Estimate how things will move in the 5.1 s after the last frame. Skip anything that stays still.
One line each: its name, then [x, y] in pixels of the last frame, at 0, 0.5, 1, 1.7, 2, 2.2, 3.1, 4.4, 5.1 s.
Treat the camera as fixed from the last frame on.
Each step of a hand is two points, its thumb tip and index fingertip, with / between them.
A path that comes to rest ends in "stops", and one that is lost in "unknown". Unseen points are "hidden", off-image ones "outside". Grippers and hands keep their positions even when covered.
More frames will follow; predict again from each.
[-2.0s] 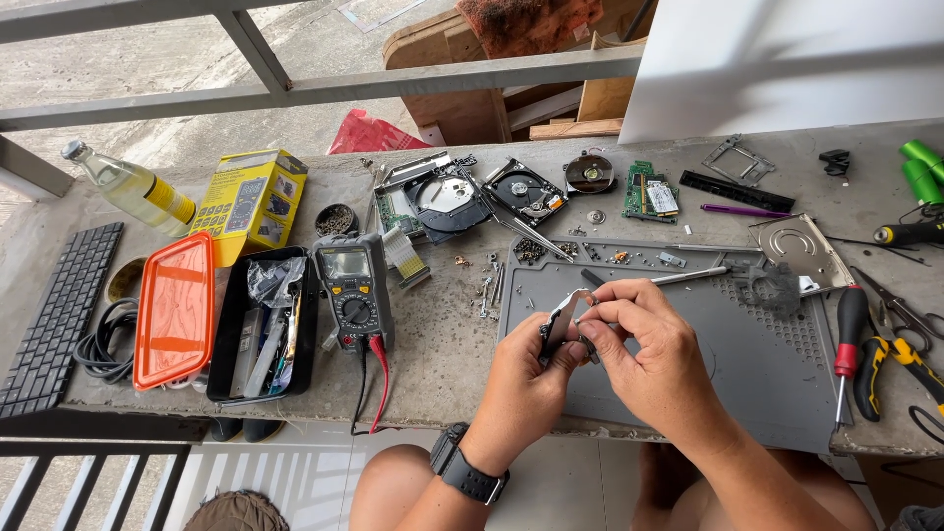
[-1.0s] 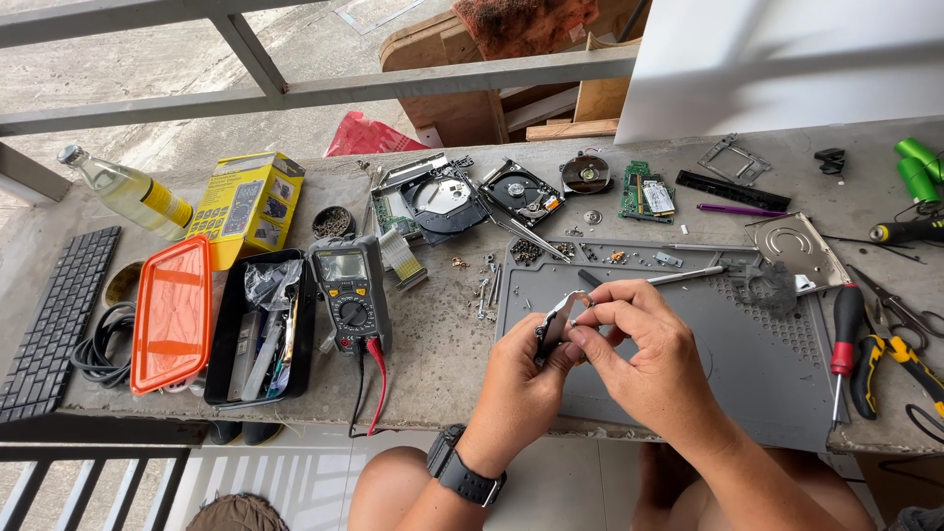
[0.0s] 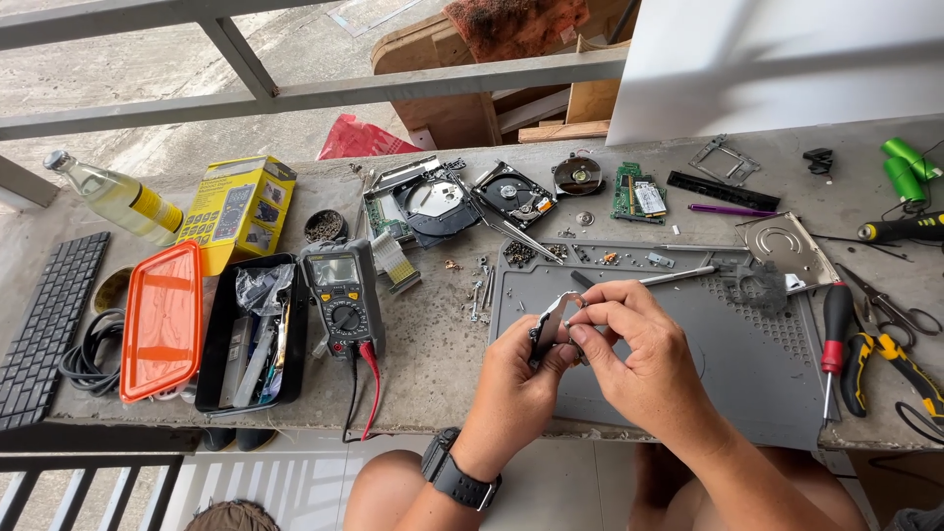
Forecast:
metal drive plate with orange ribbon cable: [552, 327] [545, 321] [534, 314] [536, 317] stops
silver metal tweezers: hidden [569, 333] [552, 320] [551, 318] [556, 327] [562, 327] [649, 311] [640, 310] [634, 313]
left hand: [567, 347]/[571, 351] [562, 339]/[563, 336] [546, 329]/[555, 318] [550, 328]/[555, 310] [552, 332]/[555, 318] [547, 327]/[551, 319] [548, 347]/[549, 311] [545, 335]/[543, 304] [545, 336]/[541, 305]
right hand: [577, 329]/[577, 328] [584, 323]/[574, 317] [565, 347]/[568, 330] [572, 336]/[566, 325] [577, 329]/[568, 320] [581, 328]/[568, 319] [620, 303]/[609, 296] [610, 320]/[632, 308] [606, 318]/[625, 310]

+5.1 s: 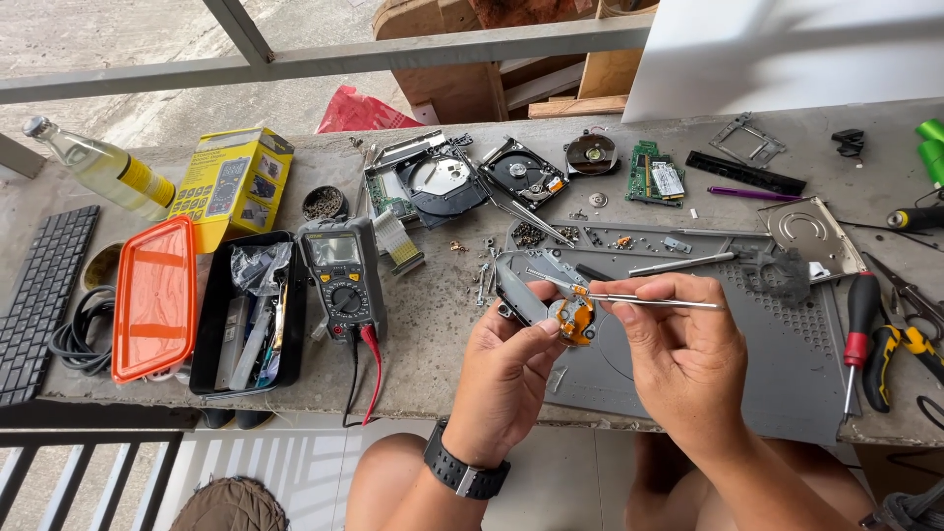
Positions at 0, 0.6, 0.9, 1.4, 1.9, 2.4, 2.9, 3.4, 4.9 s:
metal drive plate with orange ribbon cable: [547, 307] [546, 306] [545, 309] [544, 305] [554, 310] [557, 316] [562, 319] [570, 322] [570, 325]
left hand: [553, 323]/[550, 290] [553, 325]/[547, 290] [538, 317]/[549, 294] [515, 294]/[547, 299] [539, 313]/[553, 300] [549, 306]/[561, 304] [563, 309]/[574, 306] [571, 317]/[580, 315] [580, 327]/[574, 325]
right hand: [621, 306]/[643, 298] [617, 310]/[638, 306] [623, 314]/[642, 306] [620, 320]/[641, 309] [639, 306]/[665, 295] [618, 324]/[640, 310] [618, 310]/[641, 297] [631, 297]/[650, 283] [633, 296]/[650, 283]

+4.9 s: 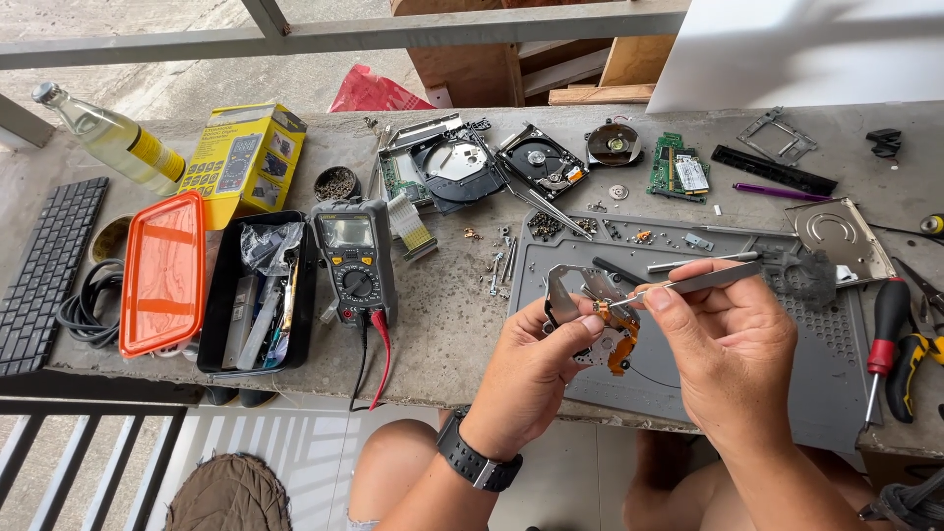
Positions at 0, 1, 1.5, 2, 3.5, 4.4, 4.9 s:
silver metal tweezers: [686, 286] [689, 289] [663, 304] [669, 305] [670, 301] [661, 306] [713, 307]
left hand: [598, 321]/[591, 318] [570, 301]/[592, 311] [579, 315]/[578, 305] [578, 314]/[579, 305] [578, 310]/[587, 300] [580, 317]/[584, 303] [585, 319]/[588, 310]
right hand: [656, 290]/[674, 278] [655, 294]/[677, 282] [636, 315]/[654, 301] [638, 318]/[656, 302] [637, 312]/[658, 294] [635, 318]/[656, 300] [707, 316]/[669, 310]

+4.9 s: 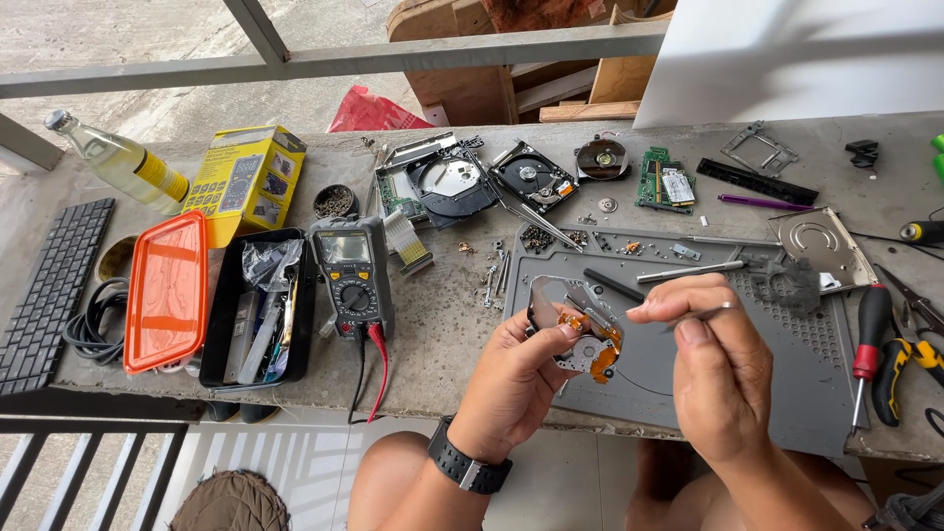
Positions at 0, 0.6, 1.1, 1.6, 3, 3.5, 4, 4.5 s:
silver metal tweezers: [696, 316] [631, 336] [648, 314] [648, 313] [639, 332] [636, 332] [642, 331] [648, 322]
left hand: [576, 329]/[579, 320] [583, 323]/[585, 333] [593, 332]/[593, 334] [594, 333]/[595, 336] [571, 335]/[585, 326] [571, 317]/[589, 307] [575, 322]/[592, 324] [583, 326]/[599, 345]
right hand: [691, 324]/[654, 319] [599, 327]/[595, 323] [616, 315]/[615, 327] [617, 314]/[625, 339] [596, 335]/[590, 324] [599, 334]/[585, 321] [603, 327]/[594, 318] [617, 315]/[625, 344]

